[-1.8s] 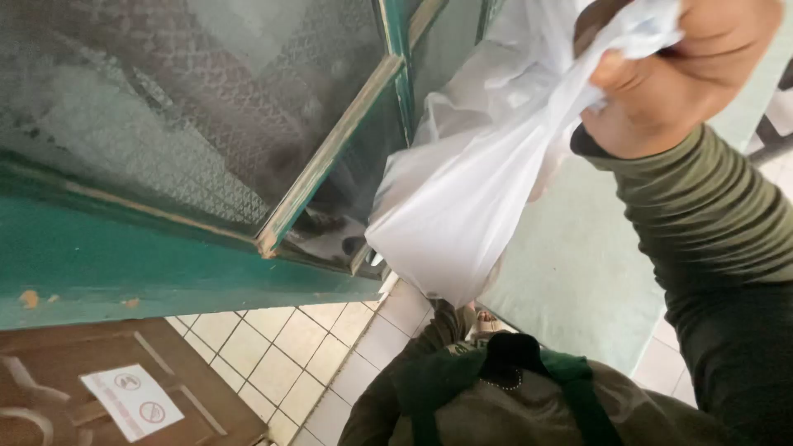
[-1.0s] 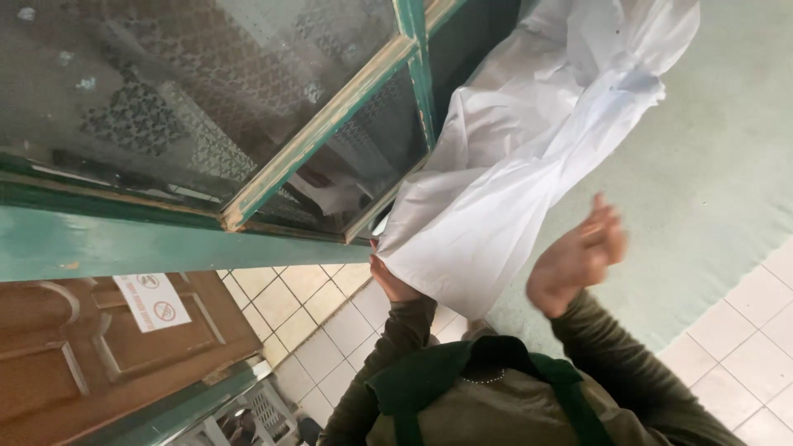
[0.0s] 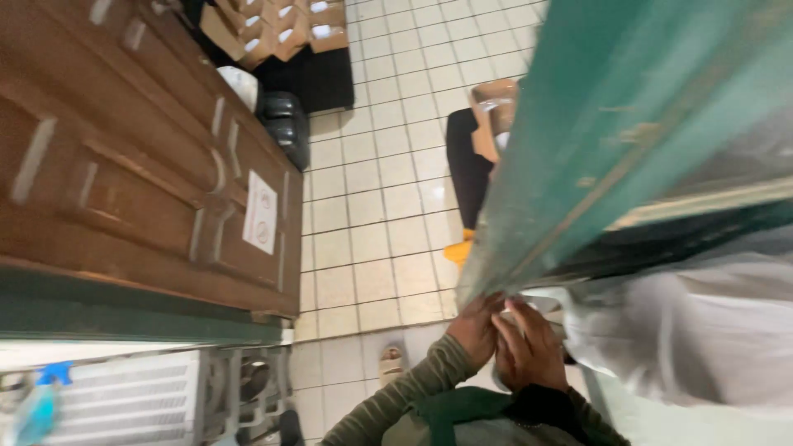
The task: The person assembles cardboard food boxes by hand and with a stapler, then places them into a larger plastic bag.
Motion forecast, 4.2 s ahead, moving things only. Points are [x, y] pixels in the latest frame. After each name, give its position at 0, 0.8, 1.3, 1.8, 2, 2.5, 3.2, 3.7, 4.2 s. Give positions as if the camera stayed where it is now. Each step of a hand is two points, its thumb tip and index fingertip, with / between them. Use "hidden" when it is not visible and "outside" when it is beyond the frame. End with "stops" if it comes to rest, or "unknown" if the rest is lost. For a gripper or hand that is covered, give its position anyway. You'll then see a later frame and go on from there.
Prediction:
left hand: [503, 326]/[510, 296] [351, 81]/[351, 52] outside outside outside outside outside outside outside
right hand: [500, 336]/[500, 314] [355, 93]/[353, 58] outside outside outside outside outside outside outside

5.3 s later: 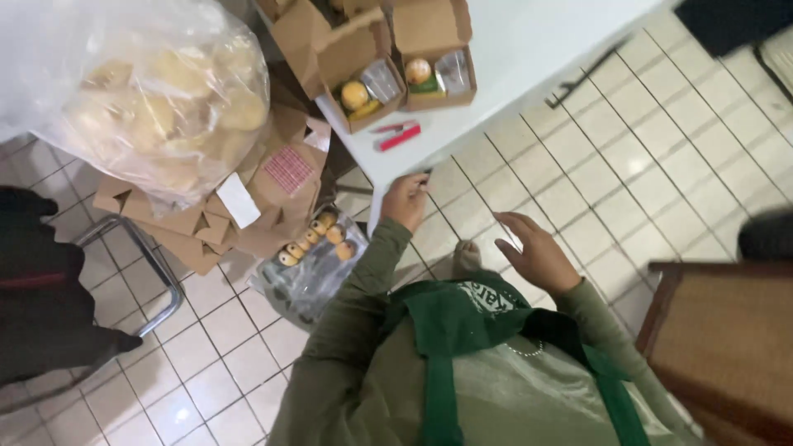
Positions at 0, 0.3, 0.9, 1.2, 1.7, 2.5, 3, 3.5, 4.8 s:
brown cardboard food box: [435, 62] [435, 62] [465, 48] [466, 56] [469, 46] [473, 40] [476, 34] [484, 24] hidden
left hand: [424, 193]/[425, 183] [412, 121]/[406, 112] [427, 76]/[408, 63] [431, 69]/[415, 73] [445, 74]/[428, 85] [452, 76]/[434, 87] [459, 86]/[430, 66] [466, 64]/[432, 52] [473, 18]/[451, 40]
right hand: [496, 243]/[495, 216] [486, 78]/[485, 67] [492, 18]/[482, 13] [505, 22]/[491, 24] [497, 28]/[497, 26] [504, 28]/[499, 36] [504, 35]/[489, 15] outside outside

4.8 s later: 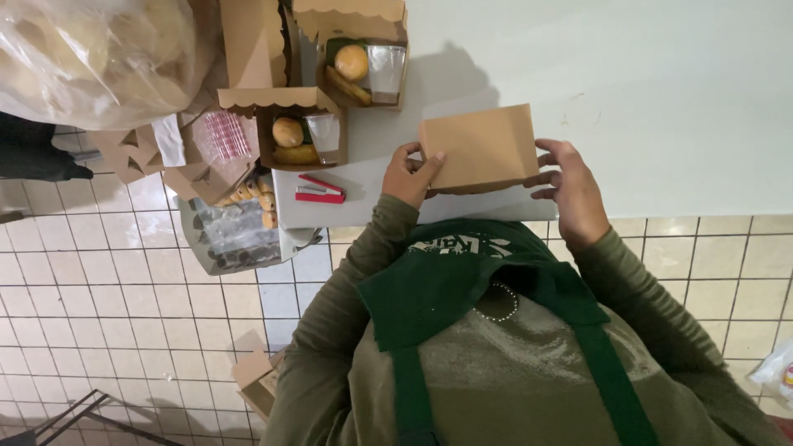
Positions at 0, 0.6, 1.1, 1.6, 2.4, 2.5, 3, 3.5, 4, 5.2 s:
brown cardboard food box: [480, 150] [478, 151] [479, 148] [482, 151] outside outside outside stops
brown cardboard food box: [359, 59] [359, 59] [359, 59] [359, 59] [359, 59] [359, 59] [359, 59] [343, 72] [458, 106] [456, 105]
left hand: [440, 156]/[422, 146] [444, 169]/[426, 153] [444, 176]/[417, 143] [447, 177]/[428, 132] outside/[759, 50] outside/[758, 47] [475, 155]/[469, 135] [348, 191]/[348, 180] [421, 106]/[400, 71] [400, 87]/[406, 95]
right hand: [554, 153]/[539, 143] [530, 168]/[526, 150] [527, 166]/[535, 127] [529, 161]/[529, 130] outside outside [580, 121]/[578, 110] [386, 100]/[395, 60] [509, 100]/[522, 72] [465, 135]/[471, 141]

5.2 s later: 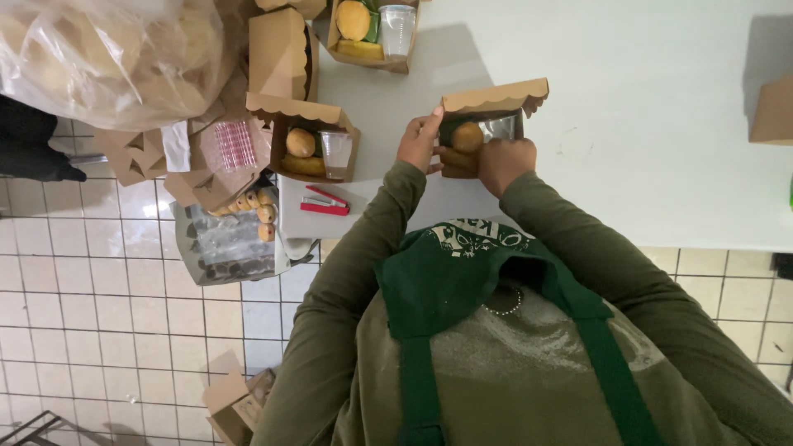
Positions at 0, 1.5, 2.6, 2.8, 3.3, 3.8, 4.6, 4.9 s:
brown cardboard food box: [484, 131] [473, 145] [474, 148] [482, 146] outside outside hidden hidden
brown cardboard food box: [310, 139] [310, 139] [310, 139] [310, 139] [310, 139] [310, 139] [312, 151] [392, 162]
left hand: [435, 110]/[435, 119] [449, 166]/[438, 142] [446, 171]/[431, 139] [457, 164]/[451, 142] [766, 150]/[745, 108] [740, 147]/[728, 99] [290, 192]/[262, 176] [335, 172]/[308, 149]
right hand: [487, 161]/[492, 166] [513, 156]/[513, 158] [507, 165]/[524, 131] [520, 157]/[529, 135] outside unknown

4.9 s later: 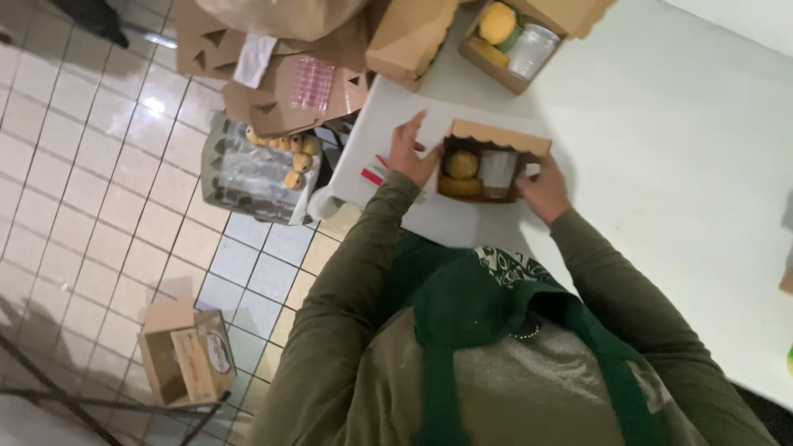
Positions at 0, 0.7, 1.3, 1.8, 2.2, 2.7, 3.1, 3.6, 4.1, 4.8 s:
brown cardboard food box: [486, 162] [496, 194] [491, 187] [491, 187] [490, 189] [493, 189] [492, 187] [521, 202] [678, 266] [703, 265]
brown cardboard food box: [520, 37] [520, 37] [520, 37] [520, 37] [520, 37] [520, 37] [520, 37] [520, 37] [520, 37] [549, 139]
left hand: [435, 147]/[423, 114] [465, 190]/[453, 160] [460, 199]/[441, 163] [459, 197]/[451, 161] [458, 197]/[448, 163] [460, 196]/[451, 173] [461, 200]/[447, 166] [485, 208]/[487, 191] [569, 123]/[567, 87] [532, 195]/[538, 190]
right hand: [516, 176]/[530, 145] [527, 203]/[545, 187] [520, 213]/[536, 194] [541, 212]/[530, 204] [532, 218]/[527, 218] [533, 219]/[529, 218] [530, 218]/[540, 204] [565, 222]/[558, 222] [739, 289]/[736, 297] [608, 152]/[614, 142]

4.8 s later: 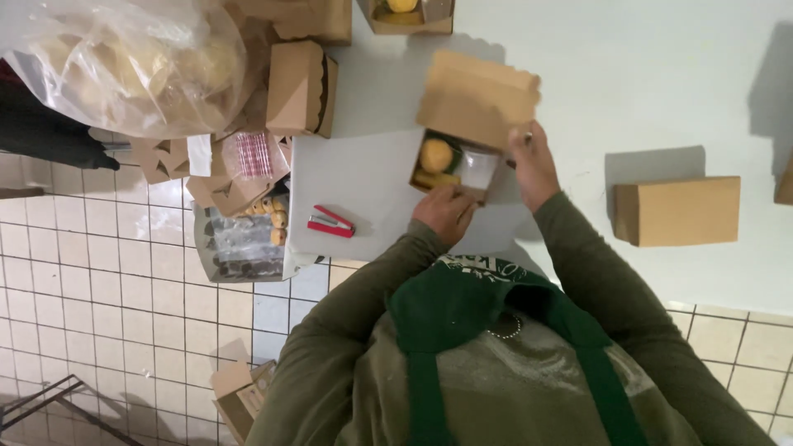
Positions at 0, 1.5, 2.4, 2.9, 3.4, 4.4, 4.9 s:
brown cardboard food box: [465, 139] [441, 169] [468, 160] [468, 164] [463, 163] [476, 166] [486, 173]
red stapler: [331, 222] [382, 218] [520, 150] [511, 153] [490, 169] [501, 185] [512, 208]
left hand: [462, 201]/[466, 194] [353, 209]/[362, 196] [513, 96]/[526, 99] [507, 111]/[507, 108] [480, 138]/[470, 138] [495, 160]/[490, 156] [499, 166]/[492, 163]
right hand: [517, 137]/[525, 121] [377, 238]/[383, 190] [527, 123]/[525, 122] [520, 125]/[522, 115] [507, 143]/[514, 139] [520, 166]/[526, 159] [525, 178]/[529, 172]

